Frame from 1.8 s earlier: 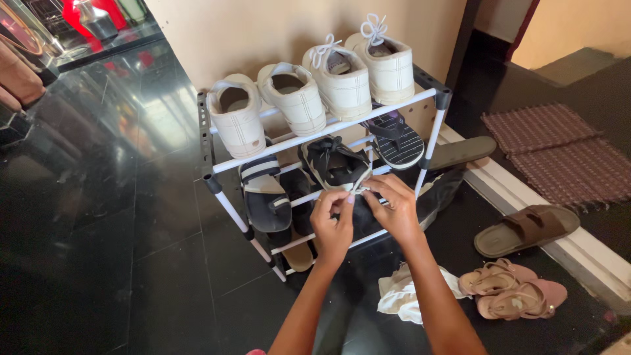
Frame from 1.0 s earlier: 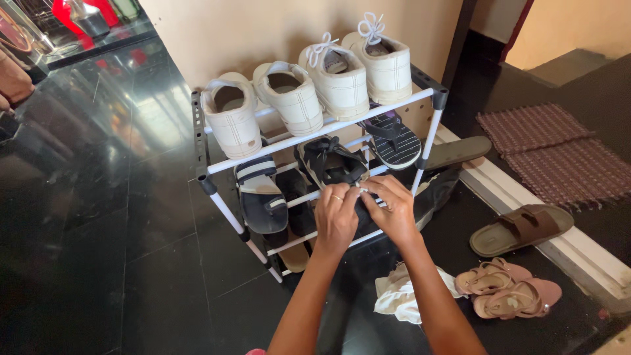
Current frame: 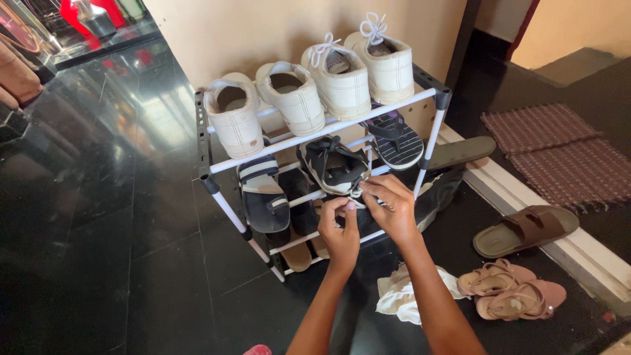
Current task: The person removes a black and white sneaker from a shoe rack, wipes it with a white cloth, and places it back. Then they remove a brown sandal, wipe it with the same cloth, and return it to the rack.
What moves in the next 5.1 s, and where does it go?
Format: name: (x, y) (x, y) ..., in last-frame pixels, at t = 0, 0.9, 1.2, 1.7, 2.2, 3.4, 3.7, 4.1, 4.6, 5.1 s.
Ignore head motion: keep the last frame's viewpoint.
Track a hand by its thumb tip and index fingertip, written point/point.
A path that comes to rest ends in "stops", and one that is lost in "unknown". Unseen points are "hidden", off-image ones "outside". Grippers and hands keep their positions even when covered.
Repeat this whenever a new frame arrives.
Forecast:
left hand: (352, 203)/(348, 201) (360, 208)/(359, 209) (346, 203)/(345, 206) (344, 202)/(341, 201) (352, 201)/(349, 200) (347, 191)/(350, 194) (349, 196)/(348, 191) (348, 191)/(351, 193) (353, 195)/(332, 196) (351, 199)/(329, 203)

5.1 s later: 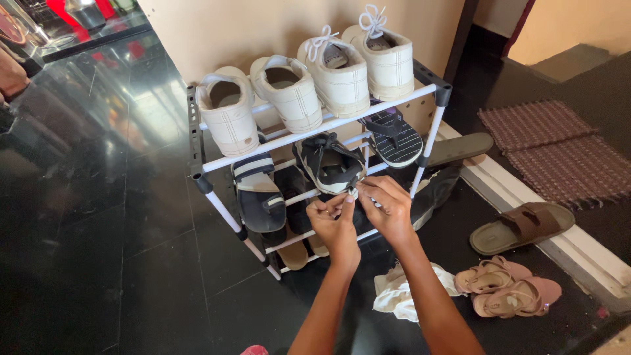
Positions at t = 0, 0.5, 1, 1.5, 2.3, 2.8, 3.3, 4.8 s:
left hand: (349, 198)/(328, 203) (346, 199)/(328, 204) (350, 199)/(346, 197) (353, 197)/(350, 197) (348, 196)/(345, 193) (345, 196)/(342, 194) (340, 189)/(339, 184) (344, 200)/(339, 196)

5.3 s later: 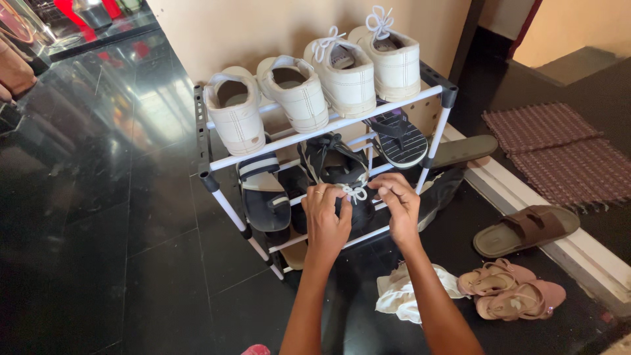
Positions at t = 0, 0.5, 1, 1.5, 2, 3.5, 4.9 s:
black and white sneaker: (341, 177) (340, 178) (340, 177) (341, 176) (338, 175) (344, 179) (397, 186)
left hand: (348, 199)/(343, 195) (348, 200)/(344, 196) (347, 200)/(343, 196) (346, 201)/(343, 198) (348, 202)/(344, 193) (340, 196)/(336, 190) (300, 192)/(302, 190)
right hand: (381, 189)/(373, 186) (368, 189)/(368, 189) (370, 188)/(372, 188) (373, 185)/(376, 186) (369, 194)/(368, 195) (401, 177)/(390, 175) (434, 214)/(461, 181)

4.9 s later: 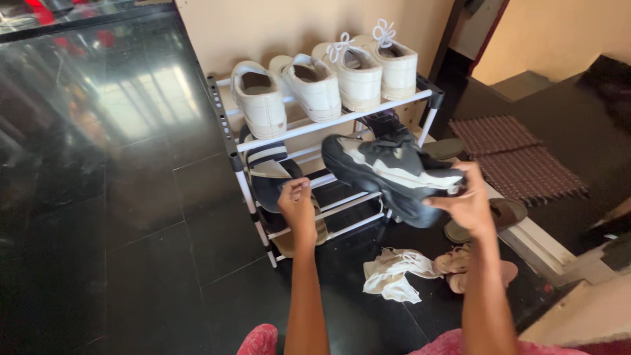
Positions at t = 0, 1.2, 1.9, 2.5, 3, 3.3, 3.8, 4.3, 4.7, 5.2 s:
black and white sneaker: (392, 177) (370, 163) (381, 163) stops
black and white sneaker: (421, 187) (421, 187) (421, 187) (419, 186) (435, 214) (445, 207) (441, 228) (476, 121) (398, 140) (395, 142)
left hand: (306, 182)/(307, 181) (316, 199)/(319, 198) (356, 206)/(357, 205) (370, 218)/(372, 218) (368, 220)/(370, 220) (376, 226)/(378, 226) (385, 214)/(387, 215) (414, 193)/(411, 188) (447, 199)/(441, 197) (416, 187)/(401, 172)
right hand: (425, 201)/(448, 171) (371, 187)/(382, 179) (394, 214)/(403, 202) (402, 221)/(407, 201) (424, 249)/(430, 238) (416, 234)/(436, 213) (446, 225)/(454, 216) (484, 192)/(489, 174) (408, 231)/(415, 217) (407, 227)/(409, 214)

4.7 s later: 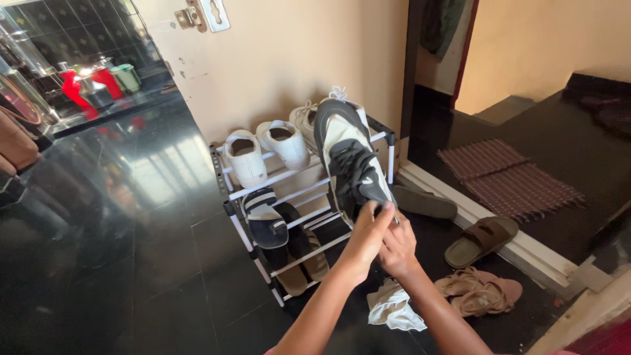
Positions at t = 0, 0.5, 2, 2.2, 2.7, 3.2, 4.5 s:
black and white sneaker: (353, 163) (356, 164) (378, 178) (386, 182) (381, 189) (383, 200) (350, 187)
left hand: (389, 204)/(390, 204) (371, 199)/(364, 189) (376, 239)/(376, 216) (377, 232)/(376, 215) (353, 211)/(351, 207) (362, 219)/(360, 206) (337, 215)/(332, 208)
right hand: (370, 238)/(371, 224) (375, 236)/(372, 224) (391, 206)/(388, 188) (401, 206)/(399, 189) (402, 202)/(404, 193) (392, 213)/(390, 204) (390, 300)/(375, 277)

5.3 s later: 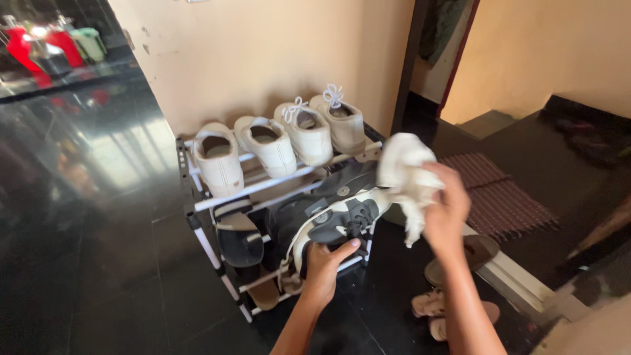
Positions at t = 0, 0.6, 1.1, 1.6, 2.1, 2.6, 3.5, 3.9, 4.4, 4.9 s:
black and white sneaker: (335, 212) (322, 218) (327, 210) (345, 215) (358, 203) (350, 215) (362, 207) (347, 197) (342, 195) (354, 203)
white cloth: (407, 182) (379, 197) (397, 181) (406, 196) (412, 247) (426, 179) (446, 196) (372, 234) (372, 263) (399, 217)
left hand: (354, 244)/(345, 228) (357, 256)/(356, 246) (350, 242)/(350, 245) (331, 235)/(338, 226) (322, 232)/(337, 226) (321, 230)/(336, 217) (309, 224)/(334, 216) (295, 225)/(320, 213) (289, 221)/(325, 213) (311, 226)/(332, 217)
right hand: (427, 190)/(425, 169) (394, 183)/(380, 166) (408, 188)/(394, 165) (411, 204)/(404, 185) (362, 236)/(357, 221) (425, 201)/(414, 182) (416, 209)/(432, 182) (355, 255)/(362, 234) (336, 273)/(339, 251) (376, 238)/(358, 210)

